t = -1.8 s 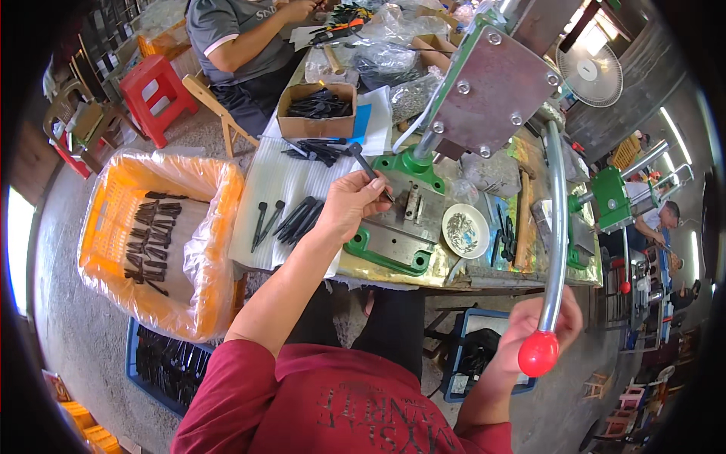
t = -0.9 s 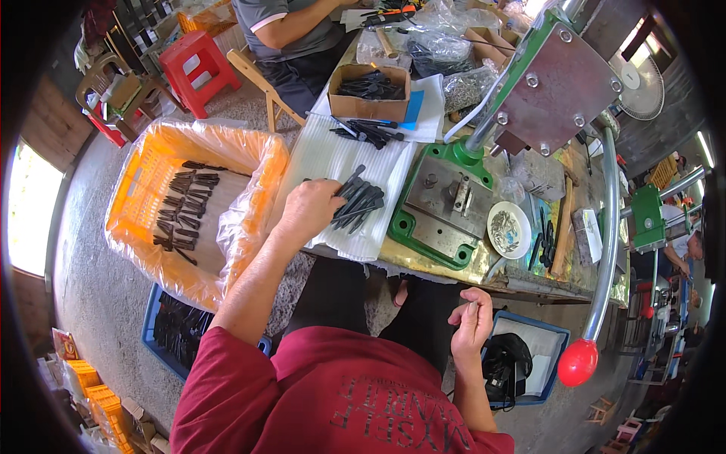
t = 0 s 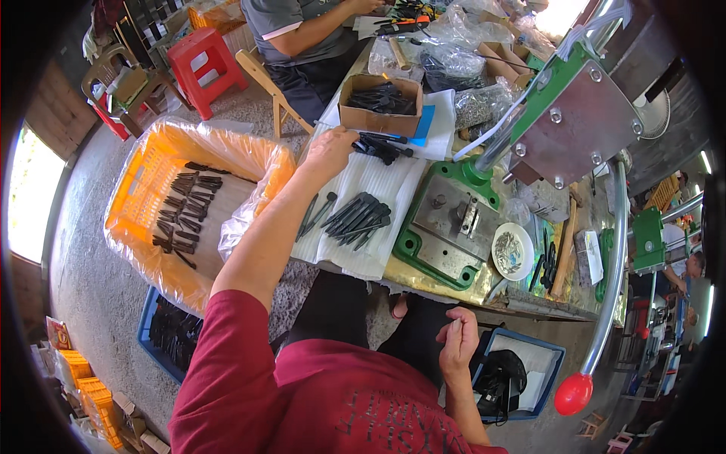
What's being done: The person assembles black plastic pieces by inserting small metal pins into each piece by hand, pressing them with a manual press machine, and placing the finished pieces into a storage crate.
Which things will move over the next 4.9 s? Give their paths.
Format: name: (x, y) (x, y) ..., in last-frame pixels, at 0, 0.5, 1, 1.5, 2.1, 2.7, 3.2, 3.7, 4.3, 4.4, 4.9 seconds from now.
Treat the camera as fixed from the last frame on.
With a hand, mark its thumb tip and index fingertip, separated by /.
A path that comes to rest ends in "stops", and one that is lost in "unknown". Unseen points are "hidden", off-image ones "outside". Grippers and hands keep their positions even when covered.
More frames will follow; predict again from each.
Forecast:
black plastic stick with round head: hidden hidden (430, 272) (428, 287) (419, 271) (418, 286) (417, 290) (417, 289) (423, 284) (425, 280) (426, 261)
small metal pin: hidden hidden hidden hidden hidden hidden hidden hidden (520, 256) (518, 260) (448, 295)
left hand: (353, 150)/(356, 139) (362, 150)/(365, 142) (427, 262)/(433, 256) (438, 305)/(442, 299) (429, 282)/(431, 281) (424, 297)/(428, 295) (422, 301)/(426, 299) (422, 300)/(426, 297) (428, 296)/(431, 292) (432, 291)/(435, 288) (431, 265)/(438, 267)
right hand: (458, 320)/(452, 313) (448, 318)/(443, 314) (441, 309)/(437, 299) (438, 311)/(432, 311) (453, 307)/(449, 306) (520, 269)/(523, 267) (509, 260)/(511, 259) (516, 260)/(517, 256) (522, 257)/(529, 252) (519, 262)/(528, 255) (455, 294)/(469, 284)

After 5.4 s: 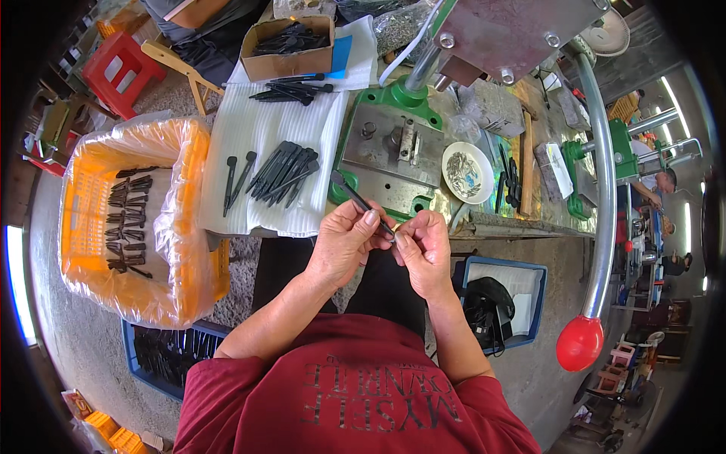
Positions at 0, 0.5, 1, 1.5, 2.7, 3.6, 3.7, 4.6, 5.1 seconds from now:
steel press lever with red knob: (607, 195) (607, 195) (607, 195) (607, 195) (607, 195) (625, 170) (628, 168) (540, 149) (581, 165)
black plastic stick with round head: (364, 205) (365, 204) (366, 210) (357, 203) (397, 117) (412, 122) stops
left hand: (371, 211)/(381, 211) (376, 214)/(382, 213) (380, 218)/(385, 218) (374, 212)/(378, 208) (397, 123)/(399, 121) (412, 129)/(407, 123) (412, 128)/(405, 123) (408, 132)/(407, 122) (405, 129)/(402, 124)
right hand: (399, 235)/(413, 224) (400, 234)/(414, 223) (403, 231)/(416, 224) (401, 222)/(412, 215) (426, 239)/(430, 236) (578, 382)/(590, 320) (575, 371)/(587, 317) (455, 240)/(468, 248) (499, 289)/(507, 286)

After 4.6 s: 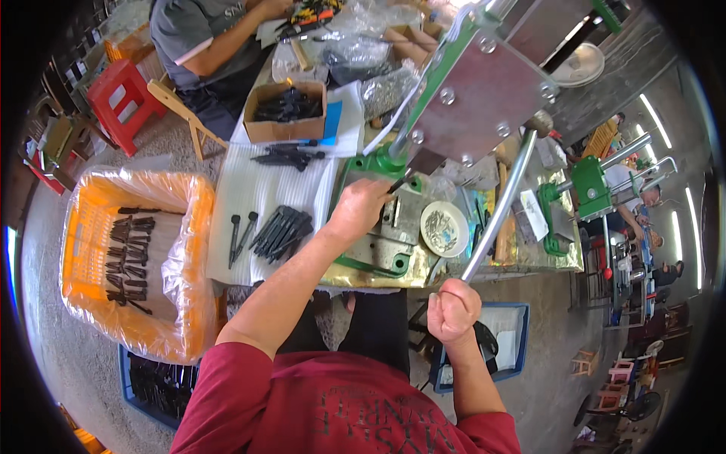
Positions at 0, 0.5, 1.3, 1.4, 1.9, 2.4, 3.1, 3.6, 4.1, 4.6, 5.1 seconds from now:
steel press lever with red knob: (501, 213) (525, 233) (545, 249) (550, 247) stops
black plastic stick with round head: (392, 188) (391, 185) (360, 167) (357, 170) (344, 194) (318, 200) (288, 203) (275, 219) hidden hidden hidden
left hand: (390, 197)/(389, 188) (388, 194)/(385, 189) (374, 178)/(376, 179) (370, 180)/(373, 182) (355, 198)/(361, 203) (335, 204)/(337, 211) (304, 209)/(306, 212) (274, 235)/(266, 228) (285, 244)/(275, 237) (282, 165)/(282, 157) (283, 166)/(285, 158)
right hand: (430, 292)/(441, 299) (463, 332)/(471, 330) (511, 407)/(519, 337) (532, 398)/(556, 346) (475, 321)/(463, 301) (432, 313)/(418, 302) (416, 311)/(405, 303) unknown

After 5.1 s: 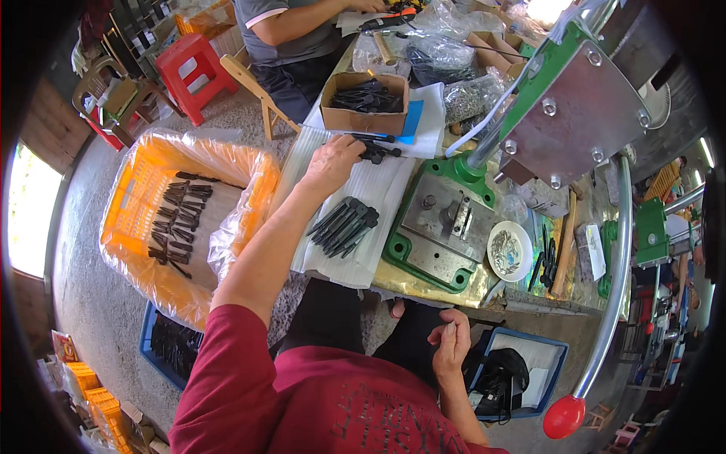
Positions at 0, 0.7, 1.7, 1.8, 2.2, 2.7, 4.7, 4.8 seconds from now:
black plastic stick with round head: (363, 149) (422, 276) (413, 281) (413, 281) (415, 285) (414, 284) (410, 273) (410, 273)
small metal pin: hidden hidden hidden hidden hidden (515, 251) (429, 304) (430, 304)
left hand: (358, 157)/(361, 150) (422, 275)/(429, 265) (420, 295)/(421, 289) (418, 296)/(420, 288) (419, 297)/(422, 292) (420, 297)/(423, 292) (421, 284)/(423, 286) (420, 283)/(423, 285)
right hand: (453, 322)/(445, 315) (426, 306)/(415, 307) (509, 257)/(511, 255) (507, 257)/(508, 254) (510, 259)/(509, 252) (518, 253)/(519, 252) (434, 303)/(448, 299) (434, 302)/(448, 298)

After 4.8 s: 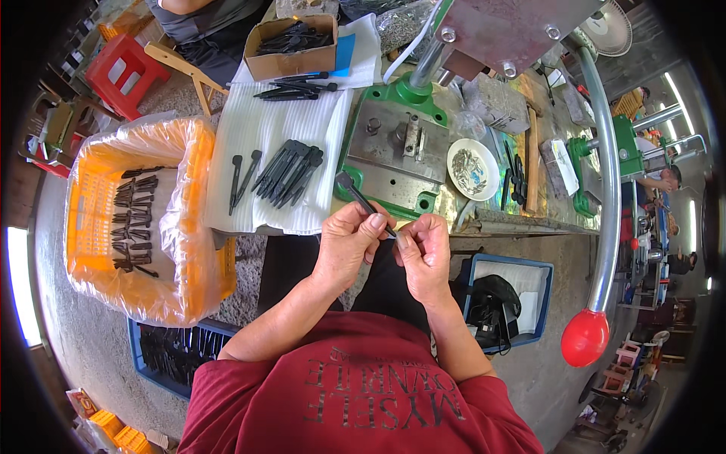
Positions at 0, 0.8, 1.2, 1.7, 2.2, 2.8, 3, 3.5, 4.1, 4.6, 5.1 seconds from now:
steel press lever with red knob: (611, 188) (611, 188) (611, 188) (611, 188) (614, 169) (637, 162) (574, 157) (545, 145) (601, 169) (606, 176) (606, 176)
black plastic stick with round head: (368, 207) (367, 146) (394, 112) (401, 112) (411, 115) (417, 115) (415, 114) (414, 115) (386, 97) (358, 115) (334, 132)
left hand: (380, 215)/(384, 217) (384, 154)/(385, 153) (402, 118)/(401, 117) (404, 120)/(403, 115) (413, 126)/(408, 115) (415, 127)/(412, 116) (412, 127)/(410, 115) (413, 126)/(412, 114) (402, 108)/(402, 112) (374, 122)/(378, 123) (351, 138)/(354, 139)
right hand: (401, 234)/(415, 227) (425, 223)/(432, 219) (443, 239)/(447, 236) (452, 242)/(454, 239) (581, 341)/(605, 292) (613, 340)/(587, 322) (496, 279)/(510, 283) (464, 248)/(475, 252) (588, 342)/(605, 287) (466, 265)/(457, 256) (427, 267)/(417, 262)

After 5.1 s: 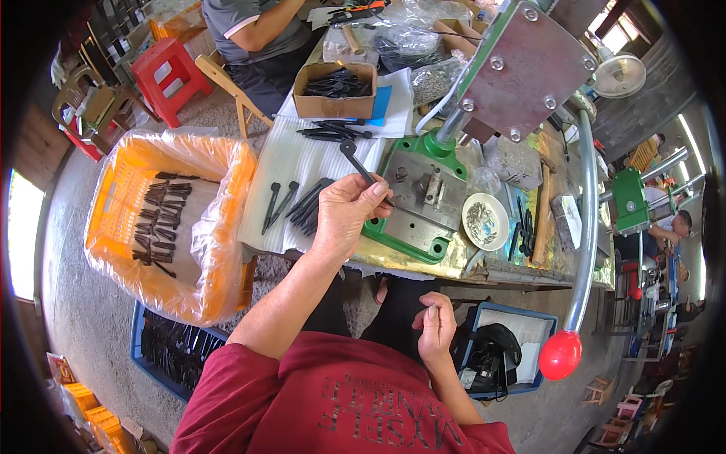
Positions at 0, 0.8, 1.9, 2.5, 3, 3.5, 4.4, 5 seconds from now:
black plastic stick with round head: (368, 176) (332, 173) hidden hidden hidden hidden hidden hidden
bunch of black plastic sticks: (309, 207) (309, 207) (309, 207) (328, 200) (327, 198) (330, 196) (317, 189) (292, 181)
left hand: (382, 184)/(384, 185) (344, 184)/(345, 183) (339, 216)/(320, 182) (338, 213)/(325, 182) (332, 211)/(325, 178) (334, 209)/(326, 184) (323, 200)/(315, 170) (306, 188)/(299, 164)

